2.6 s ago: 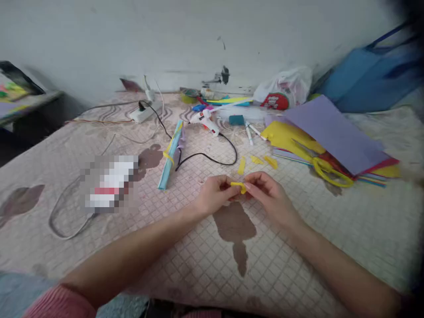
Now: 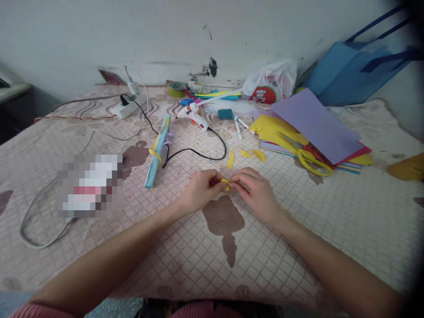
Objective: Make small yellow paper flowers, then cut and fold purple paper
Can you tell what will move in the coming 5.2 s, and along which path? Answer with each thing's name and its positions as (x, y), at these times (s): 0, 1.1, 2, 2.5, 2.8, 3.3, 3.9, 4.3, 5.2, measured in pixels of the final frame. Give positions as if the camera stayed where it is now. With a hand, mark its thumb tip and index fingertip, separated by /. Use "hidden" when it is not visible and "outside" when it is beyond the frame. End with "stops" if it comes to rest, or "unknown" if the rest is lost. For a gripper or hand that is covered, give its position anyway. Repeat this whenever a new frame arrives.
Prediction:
left hand: (227, 184)/(226, 187) (230, 183)/(227, 185) (230, 183)/(226, 179) (228, 181)/(226, 177) (229, 181)/(226, 179) (231, 182)/(226, 177) (231, 181)/(227, 172) (230, 182)/(226, 183) (224, 176)/(225, 172)
right hand: (234, 182)/(231, 187) (231, 183)/(233, 189) (231, 181)/(232, 187) (229, 184)/(230, 187) (229, 185)/(229, 188) (229, 182)/(230, 187) (234, 182)/(232, 185) (233, 182)/(232, 177) (233, 183)/(226, 180)

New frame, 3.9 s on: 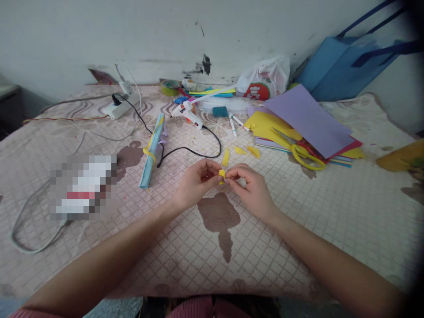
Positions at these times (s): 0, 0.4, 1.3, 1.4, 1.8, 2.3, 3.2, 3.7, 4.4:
left hand: (225, 179)/(221, 170) (224, 180)/(220, 180) (219, 174)/(219, 169) (217, 173)/(219, 169) (221, 178)/(221, 171) (223, 181)/(221, 179) stops

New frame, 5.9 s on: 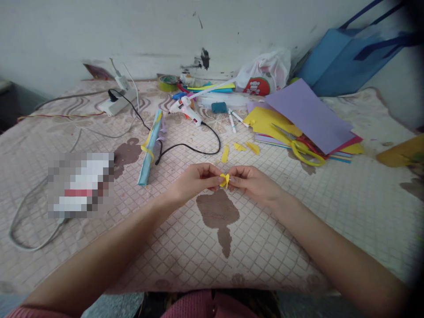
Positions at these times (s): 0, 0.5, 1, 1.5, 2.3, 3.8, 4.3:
yellow paper butterfly-shaped cutout: (225, 180) (225, 180) (225, 173) stops
left hand: (228, 181)/(223, 181) (225, 181)/(221, 178) (222, 173)/(224, 174) (220, 174)/(225, 173) (220, 174)/(226, 173) (223, 173)/(222, 176) (223, 172)/(222, 177)
right hand: (227, 179)/(227, 182) (226, 179)/(226, 181) (229, 173)/(226, 176) (230, 174)/(224, 178) (230, 173)/(225, 176) (228, 173)/(226, 172) (228, 172)/(228, 172)

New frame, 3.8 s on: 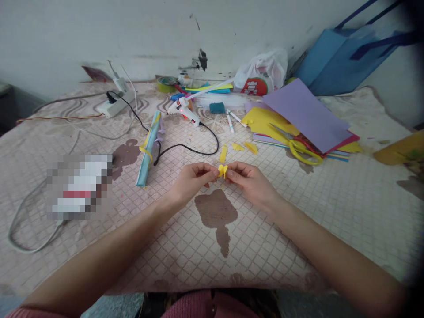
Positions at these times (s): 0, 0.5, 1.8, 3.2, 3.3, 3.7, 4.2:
yellow paper butterfly-shaped cutout: (223, 171) (223, 171) (229, 177) (221, 177) (219, 175) stops
right hand: (226, 172)/(224, 172) (225, 172)/(225, 172) (229, 177)/(229, 180) (224, 177)/(225, 179) (226, 171)/(223, 175) (220, 182)/(224, 174) (228, 169)/(224, 174)

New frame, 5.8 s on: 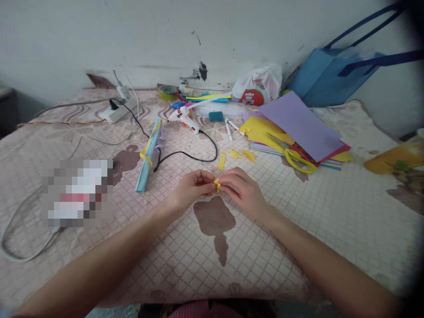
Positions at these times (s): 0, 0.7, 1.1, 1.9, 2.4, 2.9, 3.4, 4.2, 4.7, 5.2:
left hand: (219, 187)/(215, 180) (221, 183)/(219, 183) (218, 182)/(214, 182) (220, 182)/(216, 182) (223, 185)/(219, 182) (220, 183)/(216, 179) (216, 175)/(216, 178) (217, 179)/(215, 178) (216, 180)/(217, 181) (219, 182)/(216, 183)
right hand: (222, 187)/(217, 186) (222, 186)/(222, 191) (222, 180)/(220, 183) (219, 187)/(221, 189) (220, 191)/(220, 179) (223, 183)/(221, 178) (223, 187)/(222, 177) (232, 180)/(228, 184) (227, 183)/(225, 182) (227, 178)/(227, 176)

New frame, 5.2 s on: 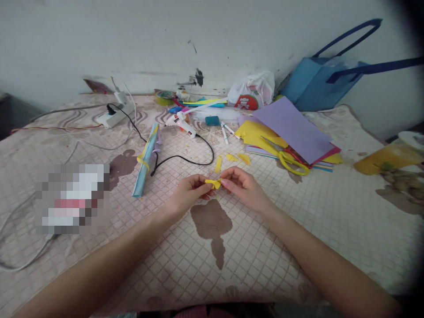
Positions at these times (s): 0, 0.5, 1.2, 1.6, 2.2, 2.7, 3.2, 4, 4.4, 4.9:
small yellow paper cutout: (231, 157) (231, 157) (237, 159) (234, 156) (232, 155) (232, 155) (232, 156) (230, 166) (230, 169) (228, 167)
right hand: (223, 181)/(223, 179) (234, 157)/(235, 157) (245, 164)/(241, 164) (240, 161)/(237, 160) (230, 171)/(229, 172) (219, 188)/(222, 191) (235, 156)/(239, 159) (232, 165)/(237, 168) (232, 166)/(236, 169) (222, 182)/(222, 186)

